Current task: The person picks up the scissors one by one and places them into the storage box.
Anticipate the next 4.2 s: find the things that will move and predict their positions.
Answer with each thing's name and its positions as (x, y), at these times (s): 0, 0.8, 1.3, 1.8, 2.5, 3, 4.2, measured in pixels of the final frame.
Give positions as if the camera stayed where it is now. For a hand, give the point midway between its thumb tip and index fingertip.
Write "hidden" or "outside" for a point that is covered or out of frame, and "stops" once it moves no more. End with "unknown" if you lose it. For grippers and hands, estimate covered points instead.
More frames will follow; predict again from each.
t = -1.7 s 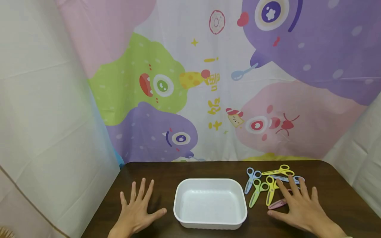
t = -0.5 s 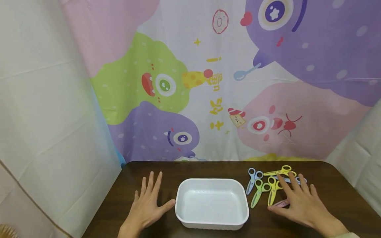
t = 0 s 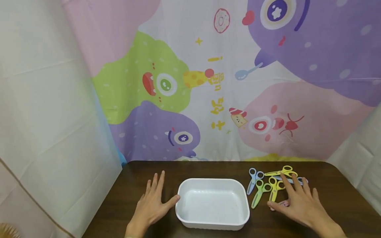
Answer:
left hand: (170, 179) (174, 182) (175, 184) (178, 185) (178, 184) (179, 186) (180, 193)
right hand: (269, 183) (273, 181) (282, 181) (291, 186) (289, 189) (290, 189) (285, 193)

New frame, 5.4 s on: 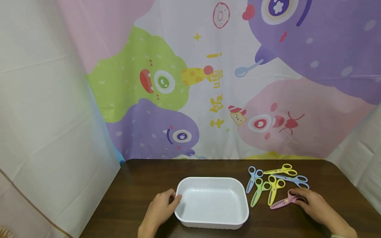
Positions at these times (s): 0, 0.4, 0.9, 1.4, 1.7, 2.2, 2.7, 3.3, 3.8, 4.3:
pink scissors: (286, 201) (288, 201) (289, 203) (290, 203) (291, 203) (291, 203) (291, 204) (291, 205) (293, 204) (292, 201)
right hand: (284, 193) (287, 194) (289, 195) (291, 196) (291, 196) (291, 197) (292, 199) stops

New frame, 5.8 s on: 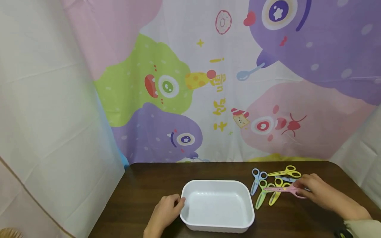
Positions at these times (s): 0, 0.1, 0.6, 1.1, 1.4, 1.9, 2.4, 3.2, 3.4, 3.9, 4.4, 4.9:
pink scissors: (286, 190) (284, 188) (275, 180) (264, 176) (256, 174) (244, 175) (233, 177) (218, 182) (215, 184) (211, 188) (207, 193) (205, 197)
right hand: (287, 187) (286, 186) (279, 178) (267, 174) (259, 171) (248, 172) (238, 174) (224, 178) (221, 180) (218, 182) (214, 184) (209, 188)

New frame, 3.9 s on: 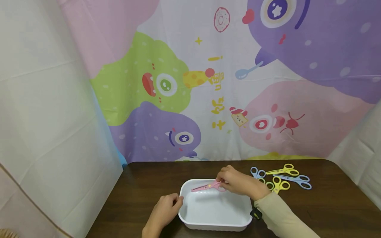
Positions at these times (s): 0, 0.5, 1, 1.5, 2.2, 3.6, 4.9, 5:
pink scissors: (210, 186) (206, 191) (203, 196) (202, 204) (201, 208) stops
right hand: (216, 181) (212, 183) (208, 187) (205, 193) (206, 198) (205, 194) (244, 164) (248, 164)

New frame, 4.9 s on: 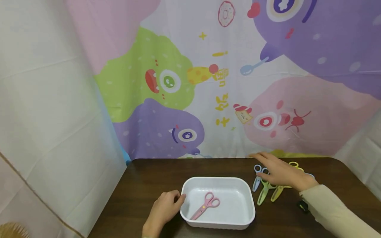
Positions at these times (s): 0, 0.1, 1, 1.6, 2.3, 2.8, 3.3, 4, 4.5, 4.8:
right hand: (248, 162) (252, 161) (269, 166) (274, 172) (276, 176) (276, 178) (277, 181) (278, 182) (282, 185) (283, 185)

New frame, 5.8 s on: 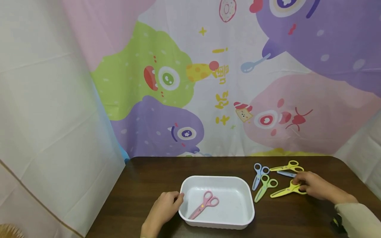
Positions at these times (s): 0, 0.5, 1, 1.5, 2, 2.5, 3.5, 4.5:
yellow scissors: (289, 190) (289, 188) (287, 184) (285, 183) (280, 179) (274, 174) (261, 169) (250, 170)
right hand: (288, 184) (289, 182) (287, 180) (284, 178) (281, 175) (275, 170) (264, 164) (253, 165)

